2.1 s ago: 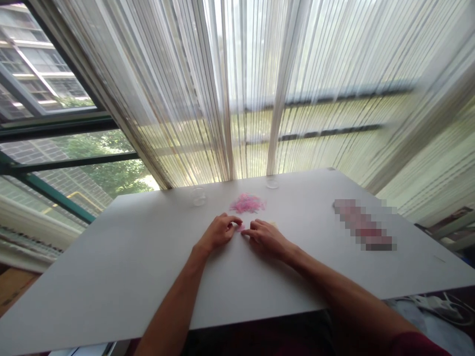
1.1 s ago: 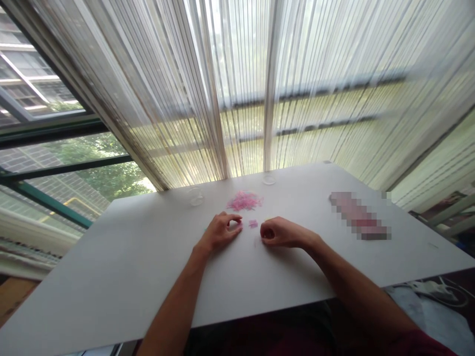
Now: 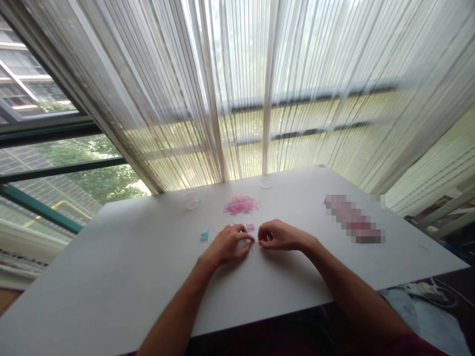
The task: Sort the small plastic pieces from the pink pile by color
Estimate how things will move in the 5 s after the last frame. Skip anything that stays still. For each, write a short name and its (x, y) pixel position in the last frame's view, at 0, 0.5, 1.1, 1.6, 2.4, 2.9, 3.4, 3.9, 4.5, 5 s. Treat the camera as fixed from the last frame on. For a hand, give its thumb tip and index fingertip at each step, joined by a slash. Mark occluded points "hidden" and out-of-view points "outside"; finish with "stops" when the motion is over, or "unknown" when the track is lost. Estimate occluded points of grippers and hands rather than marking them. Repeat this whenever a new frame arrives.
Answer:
small pale pink plastic piece: (249, 242) (246, 238) (244, 234) stops
left hand: (250, 245)/(257, 243) (244, 239)/(246, 240) (244, 235)/(243, 236) (246, 233)/(247, 229) (244, 234)/(245, 234) stops
right hand: (265, 243)/(263, 246) (262, 244)/(261, 248) (250, 238)/(250, 239) (251, 234)/(249, 235) (250, 235)/(248, 233) (252, 233)/(250, 234) (252, 233)/(251, 233) (250, 235)/(249, 235) (252, 233)/(250, 233) (251, 231)/(250, 232)

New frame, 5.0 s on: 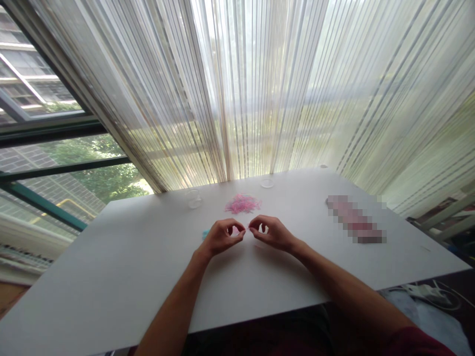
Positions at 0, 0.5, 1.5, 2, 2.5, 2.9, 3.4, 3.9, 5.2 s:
small pale pink plastic piece: (246, 230) (246, 230) (246, 230) (246, 231) (247, 233) (243, 230) (241, 232) (241, 232) (220, 229)
left hand: (243, 233)/(244, 233) (243, 232)/(243, 232) (243, 232)/(244, 232) (243, 232)/(243, 234) (244, 234)/(244, 235) (241, 231)/(241, 232) (240, 233)/(241, 233) (239, 234)/(240, 233) (218, 229)/(218, 230)

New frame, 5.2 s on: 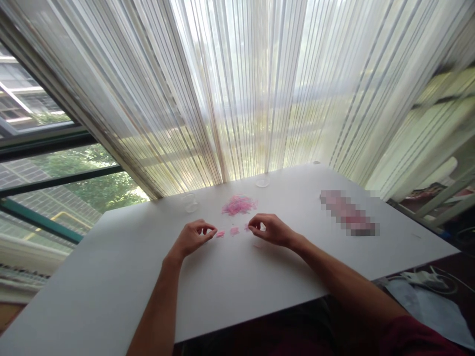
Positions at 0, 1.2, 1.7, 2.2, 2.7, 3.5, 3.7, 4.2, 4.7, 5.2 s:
left hand: (216, 232)/(215, 233) (225, 233)/(226, 234) (224, 232)/(226, 233) (225, 233)/(226, 233) (225, 233)/(226, 234) (217, 228)/(217, 230) (213, 228)/(213, 228) (216, 229)/(216, 230) stops
right hand: (252, 229)/(250, 231) (261, 244)/(261, 245) (265, 223)/(264, 224) (268, 211)/(263, 210) (261, 214)/(258, 217) stops

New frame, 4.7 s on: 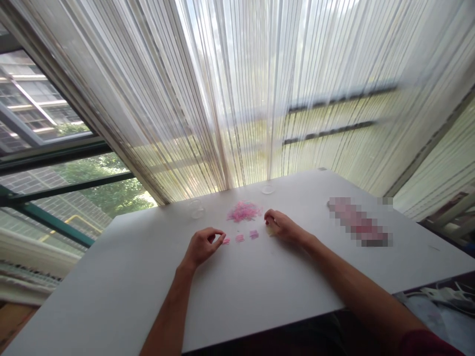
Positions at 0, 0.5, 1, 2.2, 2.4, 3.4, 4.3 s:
left hand: (224, 236)/(224, 237) (222, 236)/(222, 237) (225, 238)/(226, 238) (225, 232)/(224, 234) (238, 232)/(236, 233) (214, 232)/(211, 233) (234, 244)/(233, 244)
right hand: (268, 219)/(265, 222) (268, 218)/(266, 221) (269, 218)/(266, 221) (270, 215)/(269, 218) (273, 210)/(271, 212) (280, 203)/(278, 204) (279, 204)/(277, 205)

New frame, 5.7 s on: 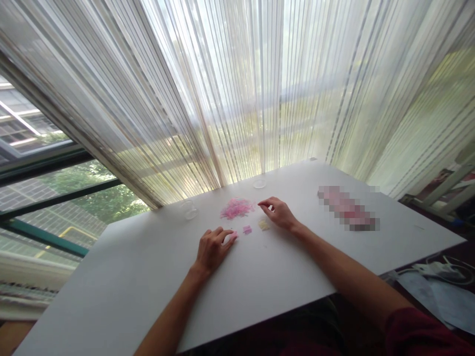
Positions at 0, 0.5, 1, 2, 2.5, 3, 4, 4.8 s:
small pink plastic piece: (258, 205) (244, 227) (241, 233) (238, 233) (217, 233) (216, 235) (237, 238) (232, 235)
left hand: (234, 236)/(233, 233) (241, 235)/(239, 225) (239, 237)/(240, 235) (237, 237)/(239, 235) (216, 234)/(216, 234) (216, 236)/(217, 236) (236, 240)/(237, 240) (231, 235)/(233, 234)
right hand: (261, 206)/(257, 206) (247, 229)/(243, 230) (245, 235)/(243, 236) (248, 234)/(246, 235) (250, 227)/(249, 229) (252, 224)/(251, 226) (244, 239)/(244, 241) (248, 231)/(246, 232)

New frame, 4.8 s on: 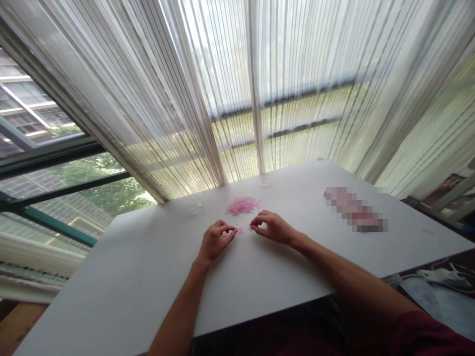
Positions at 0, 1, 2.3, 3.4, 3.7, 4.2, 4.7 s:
left hand: (236, 231)/(237, 230) (235, 231)/(234, 232) (242, 205)/(244, 200) (243, 195)/(244, 196) (243, 197)/(243, 195) (242, 200)/(244, 200) (236, 202)/(238, 201)
right hand: (253, 227)/(250, 229) (259, 217)/(258, 220) (264, 209)/(261, 212) stops

